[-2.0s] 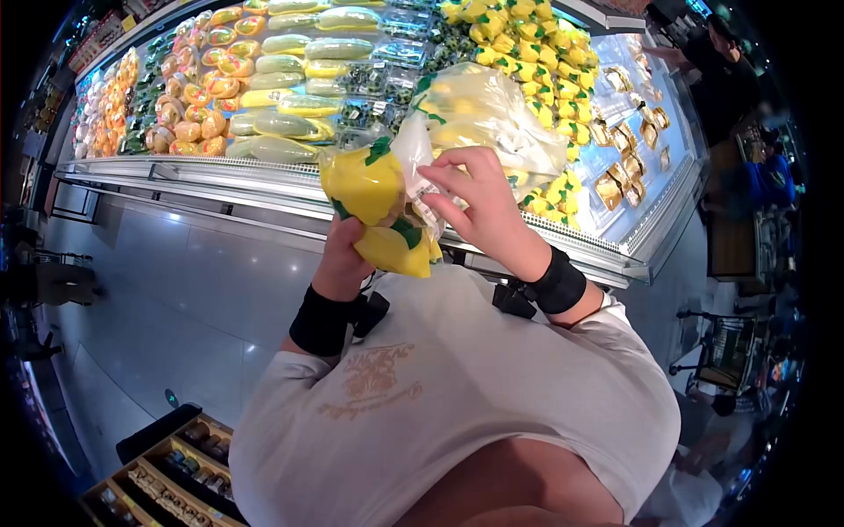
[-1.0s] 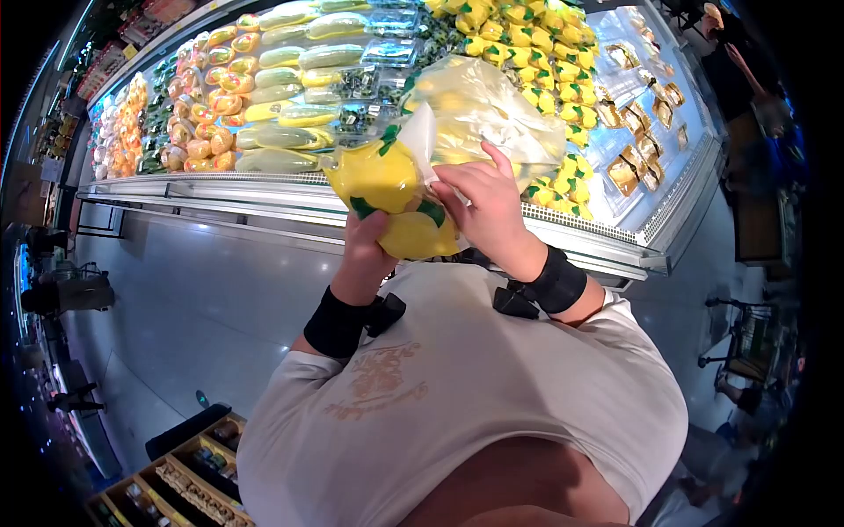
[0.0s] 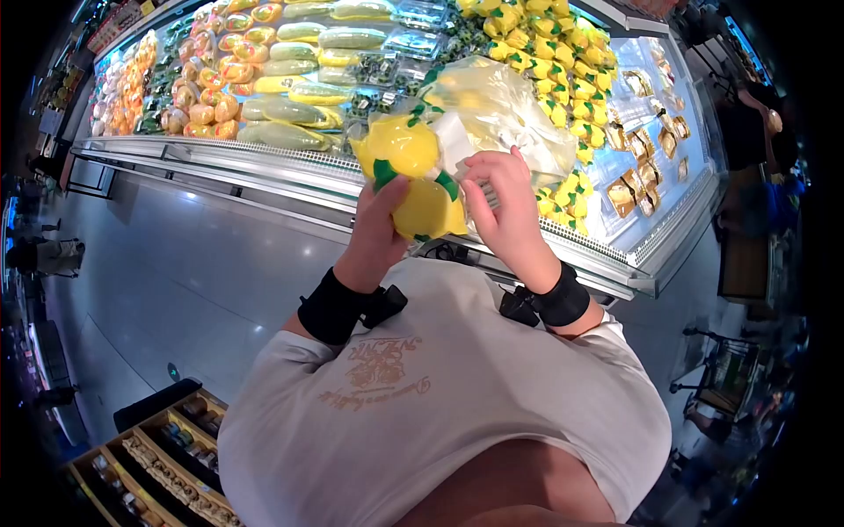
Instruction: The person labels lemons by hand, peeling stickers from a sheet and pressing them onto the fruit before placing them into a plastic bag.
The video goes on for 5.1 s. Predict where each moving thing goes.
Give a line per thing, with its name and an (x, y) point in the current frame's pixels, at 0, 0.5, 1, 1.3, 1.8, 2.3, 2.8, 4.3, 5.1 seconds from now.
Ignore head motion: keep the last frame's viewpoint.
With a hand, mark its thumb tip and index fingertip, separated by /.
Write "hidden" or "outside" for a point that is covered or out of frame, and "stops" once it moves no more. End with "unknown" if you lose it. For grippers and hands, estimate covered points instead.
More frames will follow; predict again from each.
yellow wrapped lemon pack: (411, 178) (443, 208) (455, 229) (457, 227) (450, 214) (452, 221) (452, 223) (549, 173) (552, 178)
white barcode sticker sheet: (454, 155) (487, 225) (442, 163) (451, 147) (442, 137) (436, 149) (440, 147) (512, 179) (499, 165)
small barcode sticker: hidden (490, 67) (492, 89) (510, 94) (446, 175) (445, 170) (439, 180) hidden hidden
left hand: (400, 173)/(413, 151) (442, 219)/(448, 177) (441, 222)/(450, 167) (443, 190)/(446, 182) (415, 151)/(447, 157) (413, 168)/(444, 179) (412, 179)/(439, 172) (501, 159)/(496, 154) (490, 136)/(479, 133)
right hand: (468, 184)/(470, 175) (471, 166)/(493, 81) (478, 178)/(503, 100) (482, 179)/(519, 107) (462, 171)/(468, 166) (444, 174)/(462, 166) (468, 163)/(489, 142) (556, 181)/(556, 167) (554, 174)/(557, 164)

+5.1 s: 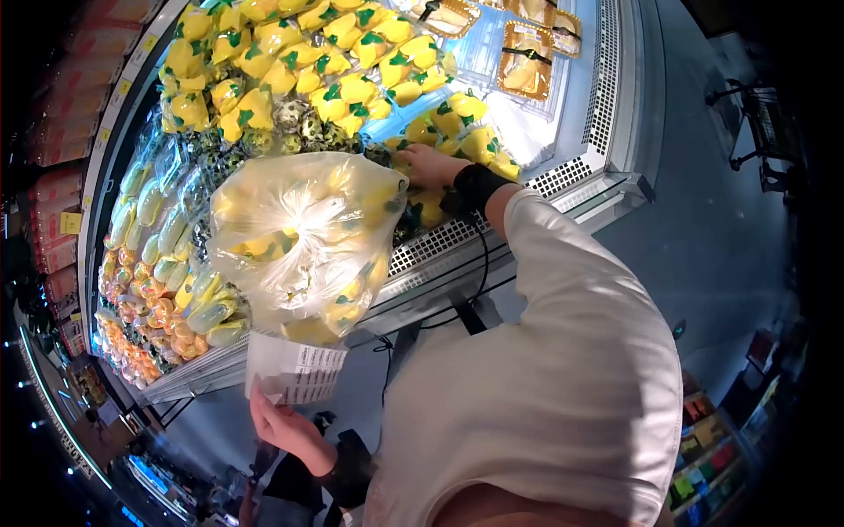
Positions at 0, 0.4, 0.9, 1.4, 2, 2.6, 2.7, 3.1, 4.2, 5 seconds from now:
yellow wrapped lemon pack: hidden hidden hidden hidden hidden hidden hidden (232, 306) (237, 483) (240, 461)
white barcode sticker sheet: (295, 369) (293, 384) (288, 426) (288, 458) (281, 459) (272, 459) (271, 456) (266, 451) (227, 474) (252, 473)
left hand: (257, 395)/(256, 376) (256, 406)/(254, 387) (263, 447)/(260, 431) (266, 477)/(261, 463) (262, 474)/(259, 461) (263, 471)/(259, 459) (262, 469)/(258, 456) (251, 464)/(247, 450) (233, 492)/(223, 463) (225, 466)/(217, 449)
right hand: (406, 168)/(403, 146) (344, 158)/(341, 150) (286, 259)/(275, 250) (288, 224)/(290, 215) (293, 217)/(296, 210) (298, 213)/(301, 207) (290, 221)/(293, 215) (248, 309)/(222, 295) (272, 486)/(257, 497) (277, 486)/(250, 495)

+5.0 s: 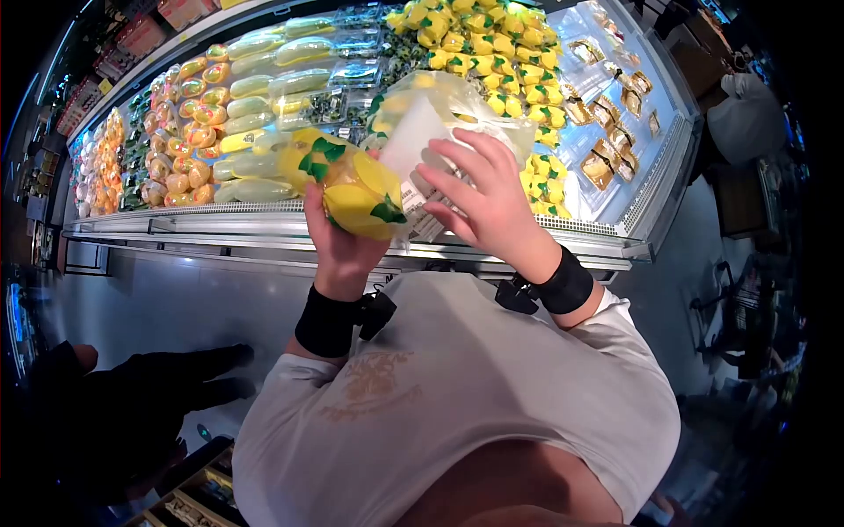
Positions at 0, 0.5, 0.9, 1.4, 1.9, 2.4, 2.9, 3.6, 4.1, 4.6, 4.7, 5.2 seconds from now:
yellow wrapped lemon pack: (346, 182) (357, 188) (360, 187) (360, 181) (356, 184) (365, 188) (384, 181) (416, 169) (402, 173) (401, 176) (401, 177) (428, 206)
white barcode sticker sheet: (418, 165) (430, 170) (429, 162) (421, 170) (419, 211) (420, 190) (444, 190) (436, 248) (360, 249) (416, 257) (419, 258) hidden
small barcode sticker: hidden hidden hidden hidden hidden hidden hidden (431, 169) (389, 158) (406, 128) (417, 155) (466, 73)
left hand: (304, 178)/(348, 143) (318, 181)/(373, 150) (323, 181)/(371, 148) (323, 175)/(371, 142) (321, 178)/(367, 150) (329, 181)/(376, 154) (353, 170)/(400, 149) (451, 173)/(443, 150) (439, 191)/(426, 169) (433, 190)/(428, 170) (435, 195)/(425, 170) (449, 229)/(439, 201)
right hand: (438, 195)/(435, 156) (429, 211)/(423, 180) (427, 204)/(430, 166) (436, 199)/(438, 176) (429, 208)/(424, 183) (437, 199)/(432, 186) (469, 201)/(459, 191) (454, 161)/(453, 157) (404, 147)/(401, 145) (422, 118)/(419, 117) (436, 144)/(434, 139) (438, 171)/(463, 86)

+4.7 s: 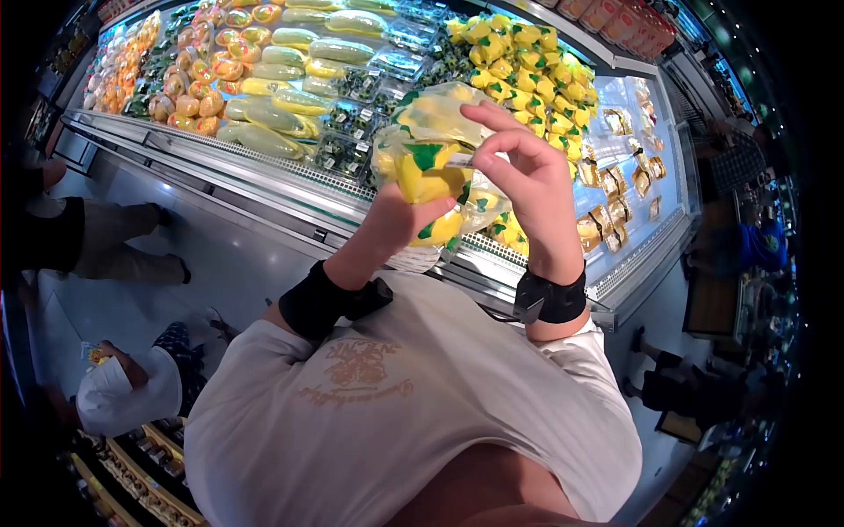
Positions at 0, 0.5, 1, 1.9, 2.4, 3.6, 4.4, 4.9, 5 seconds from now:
yellow wrapped lemon pack: (425, 174) (442, 210) (450, 238) (440, 224) (436, 228) (488, 226) (551, 244) (540, 244) (541, 244)
white barcode sticker sheet: (414, 257) hidden hidden (442, 163) (439, 163) (525, 175) (470, 206) stops
small barcode sticker: (460, 158) (527, 103) (551, 122) (445, 185) (450, 185) (509, 200) hidden hidden hidden
left hand: (451, 202)/(449, 176) (453, 238)/(452, 210) (437, 233)/(449, 208) (426, 176)/(444, 180) (424, 178)/(442, 184) (505, 189)/(510, 185) (444, 181)/(442, 175) stops
right hand: (483, 155)/(482, 150) (465, 181)/(520, 113) (490, 194)/(545, 131) (460, 183)/(462, 182) (441, 186)/(466, 177) (502, 256)/(499, 206) (563, 254)/(560, 236) (545, 243)/(547, 245) (542, 243)/(546, 248)

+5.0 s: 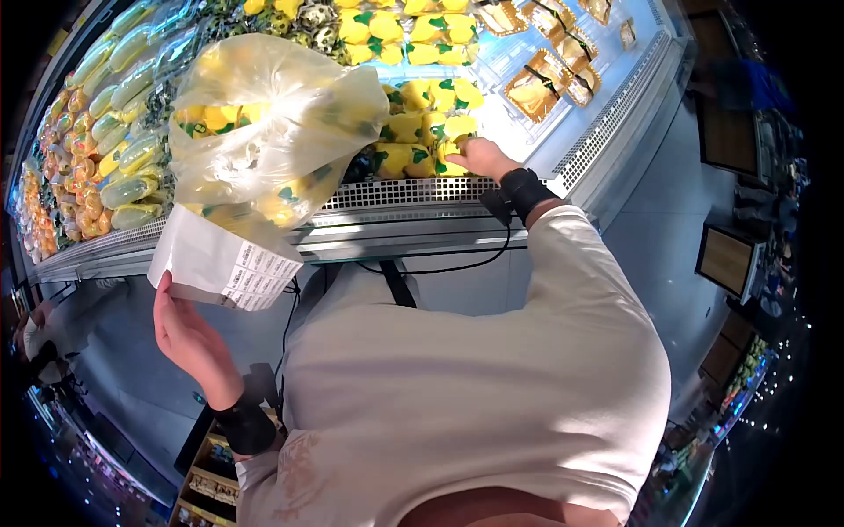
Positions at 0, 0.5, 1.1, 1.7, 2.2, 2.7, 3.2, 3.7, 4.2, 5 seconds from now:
white barcode sticker sheet: (224, 262) (207, 266) (238, 283) (169, 348) (146, 383) (169, 379) (189, 367) (181, 345) (390, 334) (489, 287)
left hand: (161, 294)/(166, 269) (153, 309)/(155, 284) (199, 299)/(187, 275) (153, 362)/(143, 349) (131, 403)/(119, 380) (145, 373)/(137, 346) (148, 357)/(151, 325) (192, 371)/(178, 345) (223, 282)/(194, 225) (213, 148)/(203, 144)
right hand: (447, 152)/(461, 150) (458, 130)/(468, 126) (326, 249)/(323, 242) (151, 209)/(148, 201) (163, 368)/(144, 358) (168, 378)/(156, 373) (203, 350)/(183, 355) (212, 343)/(256, 259) (496, 292)/(607, 237) (540, 226)/(565, 198)

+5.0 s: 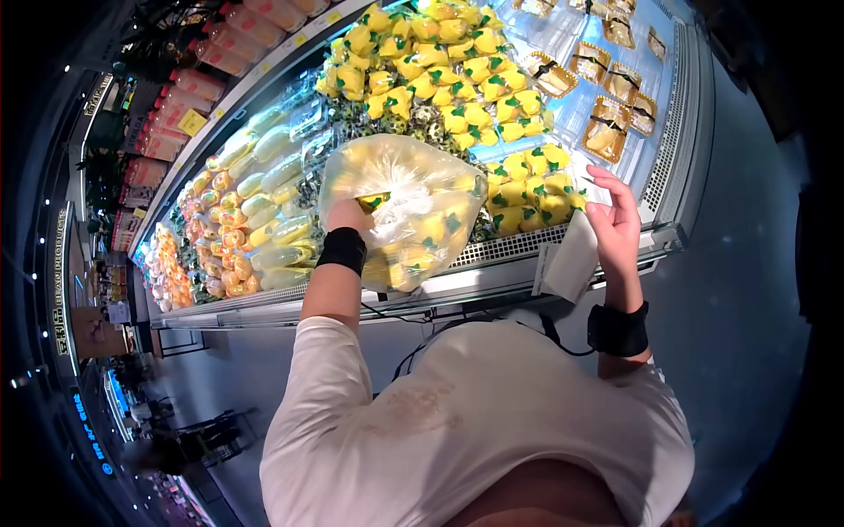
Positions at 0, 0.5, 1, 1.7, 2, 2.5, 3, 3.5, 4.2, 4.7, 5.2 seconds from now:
yellow wrapped lemon pack: (372, 203) (377, 201) (342, 168) (354, 313) (335, 333) (310, 357) (325, 360) (377, 351) (501, 261) (526, 144) (495, 139)
white barcode sticker sheet: (568, 257) (561, 263) (525, 262) (406, 321) (381, 341) (346, 366) (371, 375) (438, 379) (541, 290) (548, 194) (531, 209)
small barcode sticker: (582, 171) (569, 172) (518, 161) (340, 290) (320, 313) (298, 335) (316, 343) hidden hidden hidden hidden
left hand: (366, 213)/(358, 211) (364, 207)/(359, 209) (294, 186)/(311, 184) (324, 296)/(333, 282) (306, 318)/(315, 304) (281, 344)/(292, 330) (295, 341)/(312, 335) (364, 335)/(364, 329) (420, 277)/(419, 259) (394, 292)/(397, 285) (385, 300)/(388, 295)
right hand: (589, 203)/(595, 176) (578, 203)/(583, 176) (531, 191)/(533, 162) (345, 286)/(348, 280) (322, 310)/(329, 304) (296, 327)/(302, 303) (320, 344)/(329, 330) (371, 352)/(385, 338) (533, 243)/(533, 248) (537, 141)/(538, 153) (497, 148)/(514, 150)

